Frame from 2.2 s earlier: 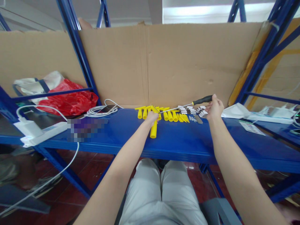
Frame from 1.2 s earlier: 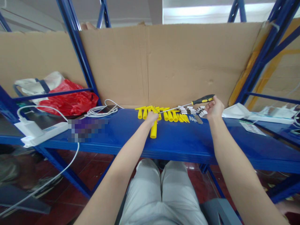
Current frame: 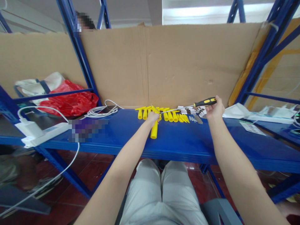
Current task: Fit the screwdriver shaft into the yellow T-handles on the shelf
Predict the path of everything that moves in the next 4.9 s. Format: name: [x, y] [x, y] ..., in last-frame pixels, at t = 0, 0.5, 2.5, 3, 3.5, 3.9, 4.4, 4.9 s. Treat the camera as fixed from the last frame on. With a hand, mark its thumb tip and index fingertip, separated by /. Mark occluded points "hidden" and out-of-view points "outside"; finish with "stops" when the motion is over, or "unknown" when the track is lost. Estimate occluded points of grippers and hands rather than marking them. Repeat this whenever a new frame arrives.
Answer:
black and yellow screwdriver: [195, 105] [196, 107] [202, 125] stops
yellow plastic T-handle: [155, 126] [155, 126] [157, 122] [158, 123] [160, 122] [159, 122] [160, 122] [167, 117]
left hand: [159, 116]/[160, 115] [159, 115]/[159, 114] [160, 118]/[161, 109] [162, 118]/[164, 109] [164, 119]/[168, 110] [165, 119]/[170, 111] [165, 119]/[171, 112] [166, 121]/[173, 116]
right hand: [215, 93]/[216, 101] [216, 96]/[217, 102] [221, 125]/[222, 123] [204, 119]/[203, 119] [192, 119]/[192, 120] [193, 118]/[191, 119] [193, 120]/[192, 121] [182, 111]/[183, 114]

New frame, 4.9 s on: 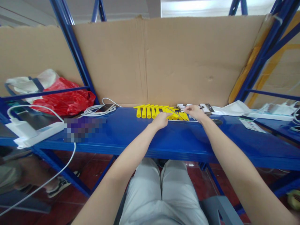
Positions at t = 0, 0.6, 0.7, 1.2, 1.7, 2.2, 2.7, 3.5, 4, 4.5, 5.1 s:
yellow plastic T-handle: [166, 116] [168, 115] [168, 115] [169, 115] [168, 113] [167, 112] [168, 113] [162, 121] [164, 123] stops
left hand: [165, 119]/[172, 114] [167, 119]/[176, 114] [167, 119]/[175, 114] [167, 119]/[175, 114] [166, 118]/[173, 112] [164, 116]/[170, 109] [163, 119]/[173, 110] [167, 117]/[167, 103] [171, 120]/[172, 107] [171, 121]/[172, 109] [173, 121]/[174, 110]
right hand: [182, 109]/[182, 112] [172, 113]/[176, 115] [172, 113]/[176, 115] [175, 113]/[176, 114] [175, 112]/[174, 109] [173, 111]/[176, 114] [174, 110]/[177, 114] [197, 119]/[196, 120] [196, 119]/[194, 120] [193, 116]/[191, 118] [177, 110]/[178, 111]

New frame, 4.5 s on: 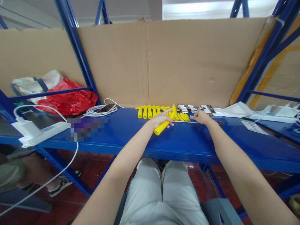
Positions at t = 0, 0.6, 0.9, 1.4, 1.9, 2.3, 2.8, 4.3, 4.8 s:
black and yellow screwdriver: [203, 123] [203, 123] [203, 123] [203, 123] [203, 123] [203, 123] [203, 123] [203, 123] [203, 106]
yellow plastic T-handle: [165, 124] [166, 124] [166, 124] [166, 124] [166, 124] [167, 124] [168, 122] [159, 120] [159, 120]
left hand: [173, 121]/[173, 109] [174, 122]/[176, 111] [174, 122]/[175, 111] [173, 123]/[175, 109] [174, 122]/[176, 108] [175, 122]/[177, 107] [175, 120]/[177, 104] [164, 114]/[160, 104] [163, 115]/[158, 106]
right hand: [194, 117]/[193, 119] [178, 110]/[179, 112] [177, 111]/[178, 112] [175, 110]/[178, 107] [175, 110]/[176, 105] [177, 111]/[179, 106] [177, 107]/[179, 106] [215, 127]/[213, 124] [214, 97]/[218, 100]

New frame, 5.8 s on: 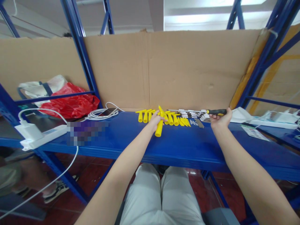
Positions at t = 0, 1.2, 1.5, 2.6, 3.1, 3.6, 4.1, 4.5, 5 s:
black and yellow screwdriver: [207, 112] [207, 112] [207, 112] [206, 111] [203, 109] [200, 108] [199, 109] stops
left hand: [165, 119]/[159, 109] [168, 120]/[166, 111] [168, 120]/[167, 110] [169, 120]/[166, 109] [165, 120]/[162, 108] [164, 119]/[160, 106] stops

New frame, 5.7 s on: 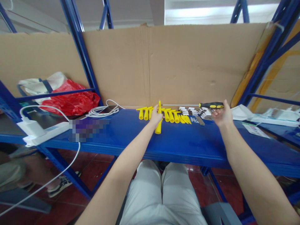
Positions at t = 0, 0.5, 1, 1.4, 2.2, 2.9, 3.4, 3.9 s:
right hand: [224, 100]/[220, 105] [222, 99]/[220, 105] [222, 98]/[218, 104] [220, 99]/[218, 105] [219, 97]/[218, 105] stops

